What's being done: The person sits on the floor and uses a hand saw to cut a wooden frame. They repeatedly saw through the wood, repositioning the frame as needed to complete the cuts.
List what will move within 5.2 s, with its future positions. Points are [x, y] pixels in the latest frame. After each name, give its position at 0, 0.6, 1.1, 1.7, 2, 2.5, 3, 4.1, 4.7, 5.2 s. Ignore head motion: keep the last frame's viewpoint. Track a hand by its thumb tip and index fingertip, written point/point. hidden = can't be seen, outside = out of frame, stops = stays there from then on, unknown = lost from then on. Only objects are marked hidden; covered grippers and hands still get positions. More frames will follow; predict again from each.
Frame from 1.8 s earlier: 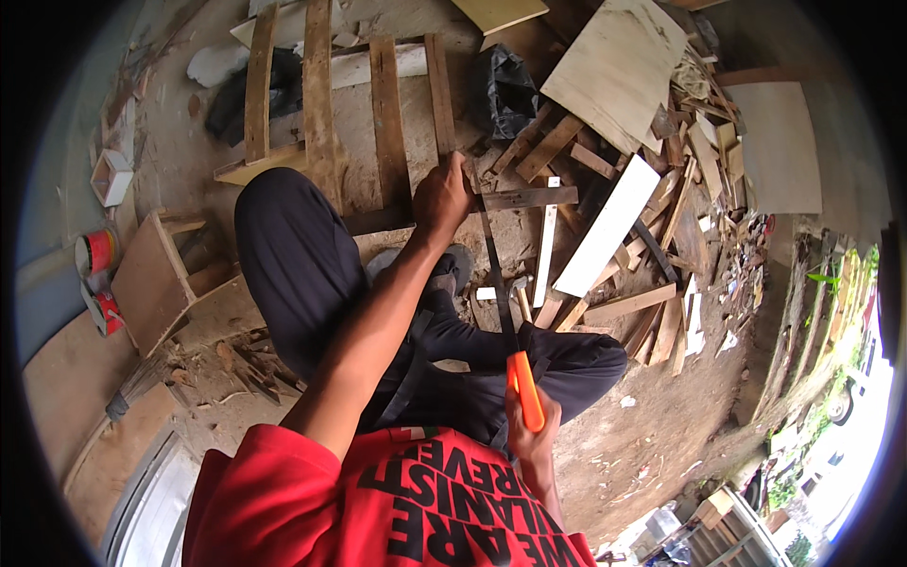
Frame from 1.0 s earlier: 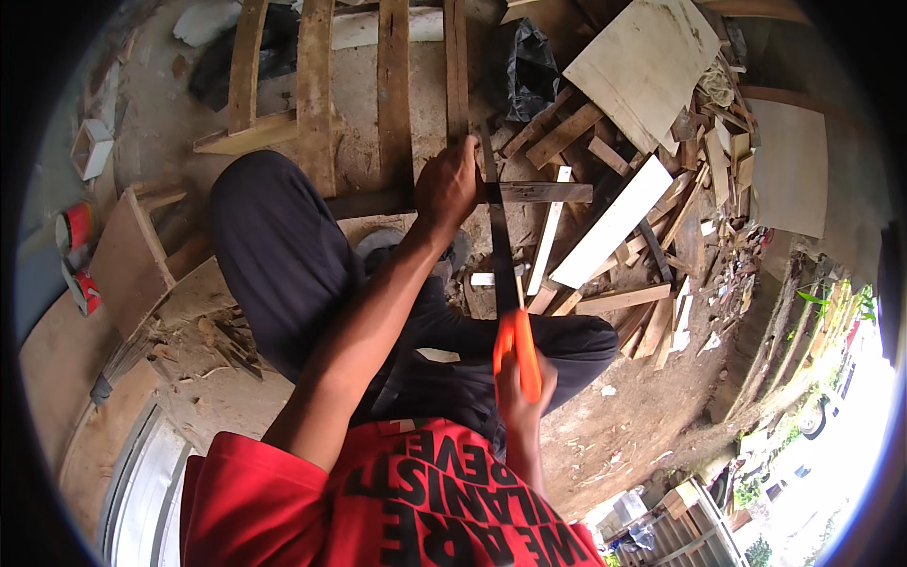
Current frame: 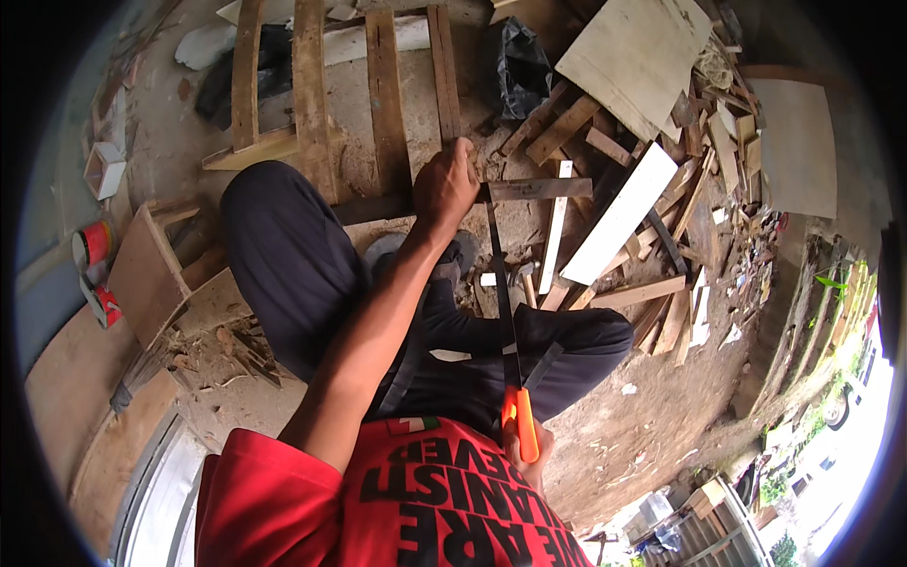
hand saw with orange handle: [512, 361] [499, 266] [493, 269] [606, 317] [513, 462] [509, 536] outside [528, 396] [511, 337] [493, 329]
long dark wooden strip: [451, 197] [436, 201] [436, 201] [310, 48] [38, 308] [82, 310] [105, 210] [307, 138] [372, 149] [368, 146]
left hand: [465, 158]/[469, 144] [475, 180]/[481, 170] [491, 187]/[488, 173] [419, 37]/outside unknown
right hand: [512, 412]/[508, 412] [488, 317]/[483, 320] [482, 308]/[478, 318] [546, 358]/[526, 314] [397, 474]/[373, 418] [519, 544]/[509, 523] outside/[536, 528] [517, 442]/[495, 444] [507, 396]/[490, 412] [499, 390]/[484, 401]

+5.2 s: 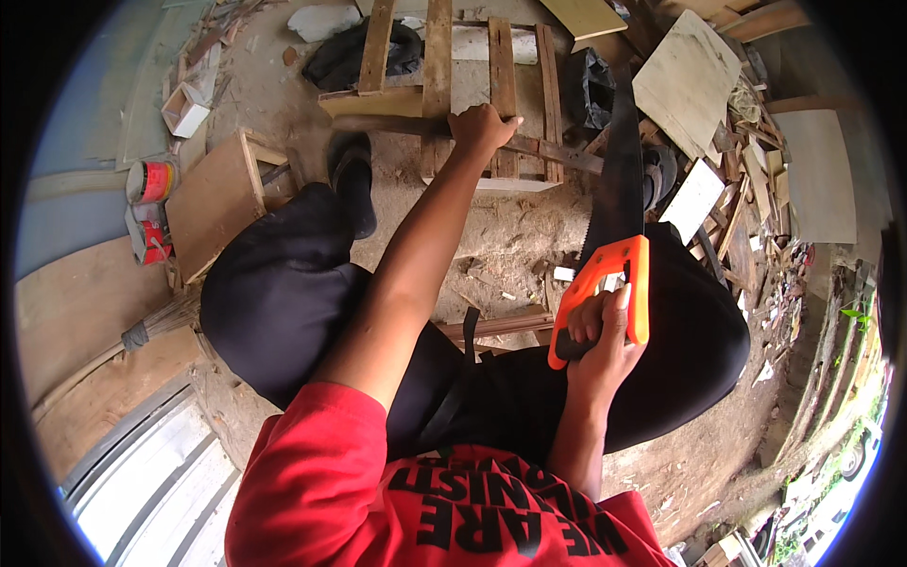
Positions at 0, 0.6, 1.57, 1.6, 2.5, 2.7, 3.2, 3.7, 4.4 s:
hand saw with orange handle: [616, 227] [624, 236] [614, 242] [614, 241] [576, 260] [568, 258] [566, 272] [565, 278] [574, 205]
long dark wooden strip: [468, 132] [476, 145] [453, 163] [453, 163] [494, 161] stops
left hand: [520, 123]/[488, 129] [520, 124]/[482, 110] [517, 160]/[496, 128] [521, 167]/[503, 135] [542, 171]/[534, 153] [537, 156]/[531, 148] [519, 135]/[513, 131] [541, 135]/[509, 126] [532, 134]/[516, 138]
right hand: [621, 289]/[603, 310] [630, 296]/[606, 323] [614, 304]/[595, 322] [613, 304]/[594, 323] [569, 309]/[561, 311] [563, 309]/[557, 327] [559, 324]/[560, 344] [556, 329]/[562, 355] [571, 253]/[572, 272]

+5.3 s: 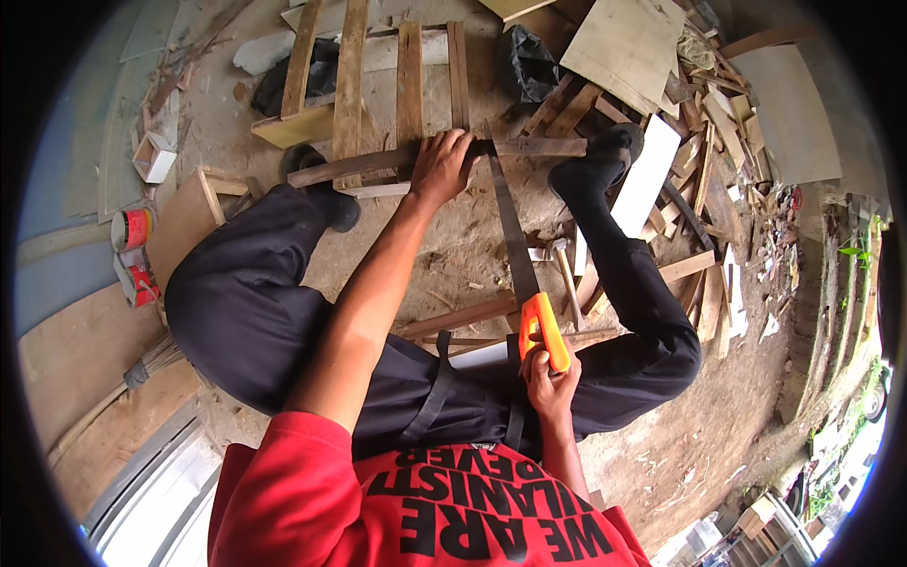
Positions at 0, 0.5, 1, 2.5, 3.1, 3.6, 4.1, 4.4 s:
hand saw with orange handle: [526, 281] [526, 277] [505, 182] [512, 230] [497, 154] [518, 256] [519, 273] [514, 197]
left hand: [477, 158]/[469, 135] [469, 113]/[447, 118] [475, 117]/[458, 139] [469, 113]/[453, 135] stops
right hand: [536, 348]/[531, 345] [540, 341]/[536, 341] [504, 231]/[505, 236] [512, 281]/[511, 290] [494, 201]/[496, 212] [525, 304]/[524, 284] [519, 331]/[517, 332] [522, 256]/[518, 256]

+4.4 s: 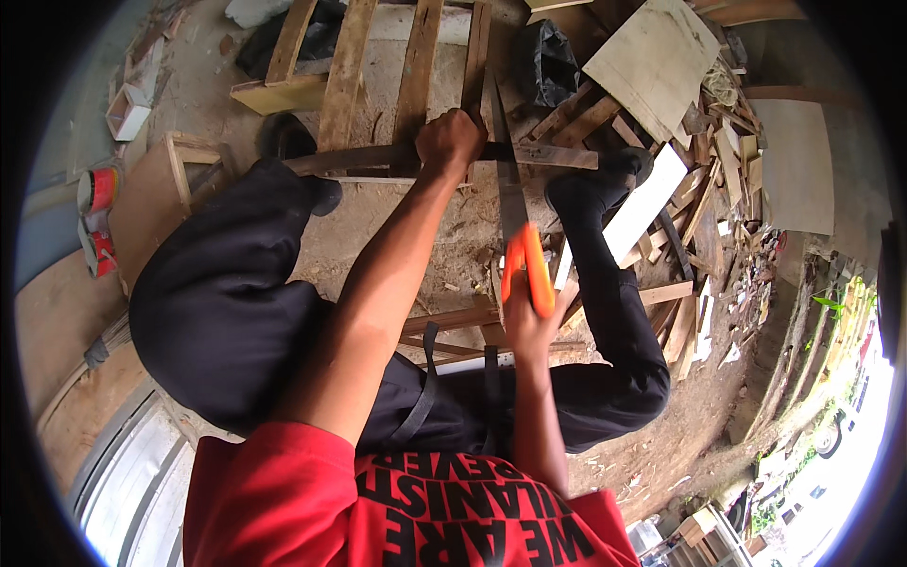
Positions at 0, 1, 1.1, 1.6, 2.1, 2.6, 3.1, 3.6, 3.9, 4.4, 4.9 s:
hand saw with orange handle: [516, 215] [498, 245] [496, 244] [514, 245] [509, 244] [497, 258] [606, 219] [581, 191] [452, 176] [431, 125] [610, 152]
long dark wooden strip: [442, 152] [434, 147] [433, 147] [438, 157] [438, 159] [412, 102] [207, 32] [210, 37] [158, 102] [153, 125] outside
left hand: [475, 110]/[459, 130] [469, 116]/[460, 128] [475, 117]/[463, 129] [486, 126]/[453, 96] [486, 165]/[479, 129] [459, 116]/[440, 88] outside/[231, 15] [237, 26]/[230, 62] [169, 80]/[180, 100] [134, 66]/[147, 84] outside
right hand: [515, 281]/[510, 279] [490, 305]/[486, 311] [481, 306]/[477, 313] [513, 303]/[502, 318] [497, 304]/[490, 318] [477, 332]/[487, 345] [540, 317]/[535, 325] [545, 313]/[541, 326] [462, 322]/[466, 346] [488, 256]/[488, 302] [613, 249]/[593, 295]

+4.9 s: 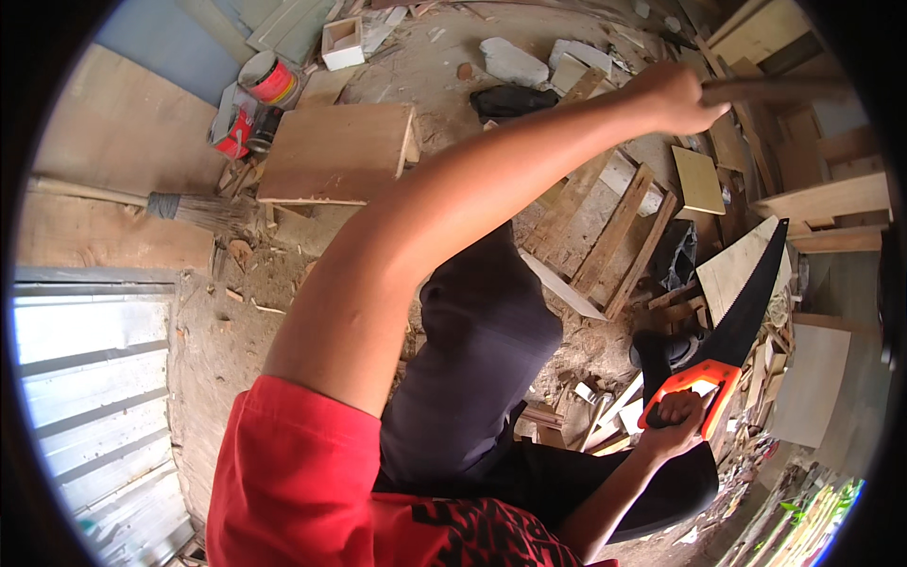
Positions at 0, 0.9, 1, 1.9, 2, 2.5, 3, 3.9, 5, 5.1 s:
hand saw with orange handle: [724, 344] [721, 414] [703, 415] [611, 382] [611, 379] [608, 381] [598, 386] [618, 353] [615, 351] [624, 339]
long dark wooden strip: [701, 94] [634, 233] [617, 243] [591, 274] stops
left hand: [713, 110]/[673, 109] [675, 282]/[672, 240] [650, 294]/[656, 252] [624, 272]/[610, 266] [626, 268]/[616, 258] [614, 274]/[604, 270] [615, 276]/[603, 274] [617, 279]/[605, 284] [609, 282]/[597, 289] [610, 286]/[598, 292]
right hand: [704, 396]/[681, 420] [679, 450]/[653, 460] [653, 451]/[631, 458] [581, 412]/[571, 428] [584, 410]/[574, 425] [583, 410]/[572, 424] [574, 418]/[564, 431] [592, 387]/[584, 396] [583, 402]/[574, 409] [600, 367]/[591, 376]

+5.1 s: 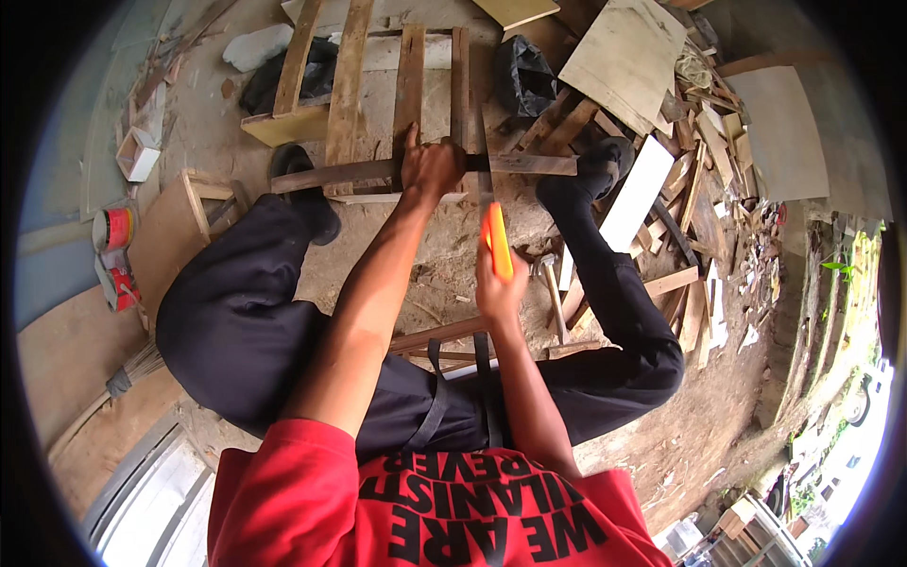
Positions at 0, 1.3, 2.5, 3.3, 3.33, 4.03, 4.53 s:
hand saw with orange handle: [489, 198] [497, 252] [492, 232] [463, 267] [465, 277] [477, 253] [477, 256]
left hand: [453, 155]/[449, 168] [456, 144]/[449, 156] [456, 145]/[445, 159] [438, 150]/[431, 160] [439, 151]/[432, 161] [445, 148]/[433, 160] [450, 154]/[439, 153]
right hand: [481, 244]/[481, 258] [495, 310]/[488, 318] [486, 282]/[486, 291] [449, 311]/[453, 305] [449, 313]/[453, 308] [468, 315]/[469, 310] [457, 303]/[461, 318]

